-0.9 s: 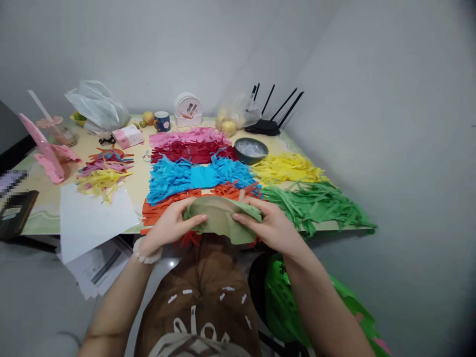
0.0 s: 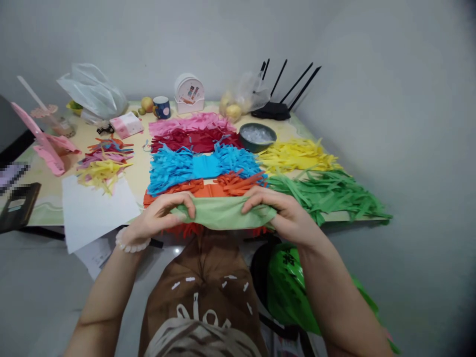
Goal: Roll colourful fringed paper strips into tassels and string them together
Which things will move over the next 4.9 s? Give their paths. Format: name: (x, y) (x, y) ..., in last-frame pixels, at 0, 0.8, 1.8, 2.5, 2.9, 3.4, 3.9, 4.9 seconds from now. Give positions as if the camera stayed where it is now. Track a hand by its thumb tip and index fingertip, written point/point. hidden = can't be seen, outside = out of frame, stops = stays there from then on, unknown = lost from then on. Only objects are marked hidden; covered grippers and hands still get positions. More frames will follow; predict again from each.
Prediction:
left hand: (188, 218)/(190, 224) (209, 211)/(197, 219) (205, 200)/(196, 210) (191, 212)/(200, 215) (202, 208)/(195, 204) (204, 209)/(199, 206) (196, 206)/(201, 207) (202, 211)/(202, 211)
right hand: (257, 208)/(245, 216) (231, 215)/(231, 212) (234, 203)/(243, 209) (244, 206)/(244, 218) (255, 217)/(240, 221) (239, 213)/(240, 215) (241, 211)/(237, 212) (233, 211)/(228, 208)

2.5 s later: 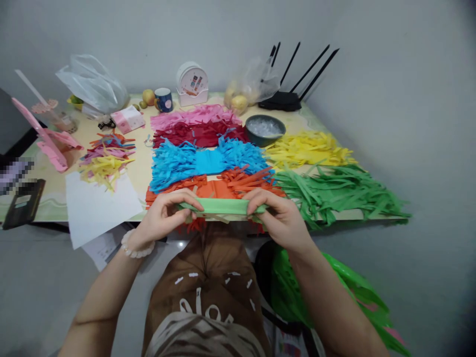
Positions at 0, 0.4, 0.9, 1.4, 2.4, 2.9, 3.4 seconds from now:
green fringed paper sheet: (222, 207) (222, 209) (223, 211) (224, 207) (221, 210) (220, 206) (222, 222)
left hand: (193, 211)/(202, 214) (204, 207)/(197, 202) (207, 208)/(202, 204) (198, 205)/(204, 206) (204, 210)/(205, 209) (200, 209)/(209, 210) (217, 224)/(221, 226)
right hand: (250, 206)/(249, 218) (261, 217)/(245, 221) (244, 212)/(245, 214) (247, 211)/(242, 211) (238, 210)/(233, 206) (239, 210)/(235, 210) (245, 227)/(230, 233)

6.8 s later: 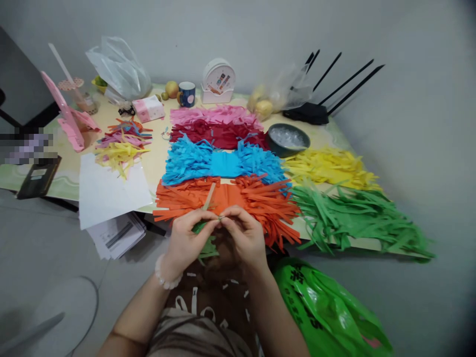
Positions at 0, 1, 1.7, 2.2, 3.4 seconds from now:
green fringed paper sheet: (212, 232) (214, 234) (214, 230) (205, 231) (116, 147)
left hand: (216, 220)/(219, 222) (220, 220)/(220, 222) (219, 220)/(217, 218) (216, 221)/(214, 223) (141, 162)/(146, 158)
right hand: (222, 217)/(221, 218) (222, 218)/(221, 218) (224, 218)/(224, 217) (223, 205)/(223, 213) (243, 214)/(238, 209)

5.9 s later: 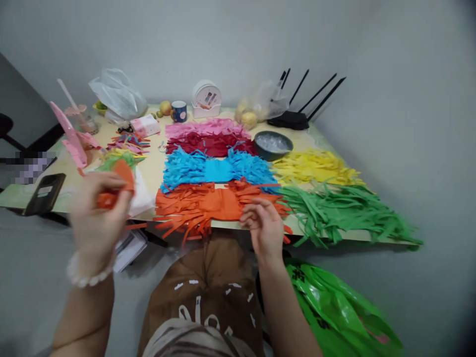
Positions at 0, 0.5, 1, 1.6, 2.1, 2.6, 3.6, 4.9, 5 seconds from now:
orange fringed paper sheet: (119, 182) (200, 220) (216, 213) (220, 210) (224, 211) stops
left hand: (144, 194)/(141, 195) (190, 210)/(191, 217) (186, 220)/(203, 210) (194, 211)/(199, 220) (215, 214)/(210, 211) (213, 206)/(212, 208) (211, 210)/(196, 222) (212, 206)/(200, 213) (213, 207)/(201, 208)
right hand: (254, 204)/(251, 199) (198, 224)/(195, 195) (246, 219)/(225, 206) (257, 214)/(236, 221) (262, 213)/(233, 220) (239, 209)/(240, 213) (254, 214)/(255, 223) (246, 210)/(242, 213) (245, 209)/(240, 208)

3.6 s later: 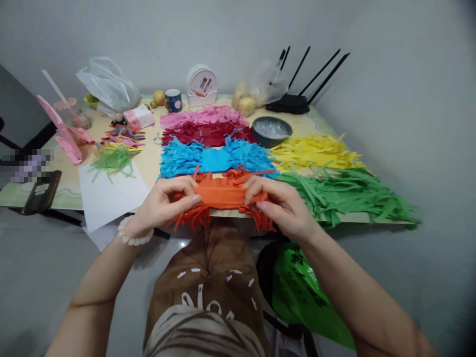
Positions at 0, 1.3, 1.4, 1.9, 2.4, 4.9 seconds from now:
left hand: (205, 199)/(191, 212) (206, 195)/(195, 203) (207, 197)/(196, 199) (208, 196)/(206, 195) (202, 202)/(209, 202) unknown
right hand: (249, 201)/(249, 210) (241, 198)/(237, 201) (239, 197)/(235, 196) (238, 196)/(237, 195) (238, 198)/(235, 196) (257, 120)/(257, 118)

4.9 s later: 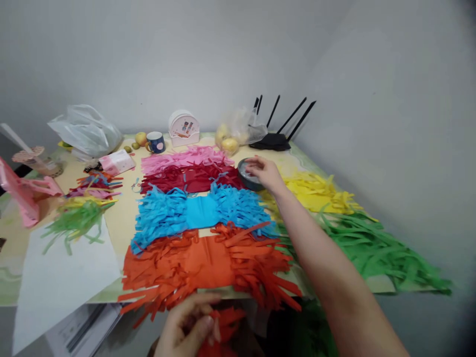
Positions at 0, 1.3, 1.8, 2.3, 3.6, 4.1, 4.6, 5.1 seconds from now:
orange fringed paper sheet: hidden (201, 316) (204, 317) (197, 319) (59, 246) stops
blue fringed paper sheet: (202, 211) (202, 211) (202, 211) (202, 211) (202, 211) (205, 210) (205, 206) (166, 187)
right hand: (244, 171)/(243, 167) (200, 327)/(203, 320) (205, 318)/(204, 322) (198, 322)/(198, 329) (216, 231)/(211, 227) (215, 221)/(213, 221) (198, 227)/(195, 223) (195, 197)/(198, 189)

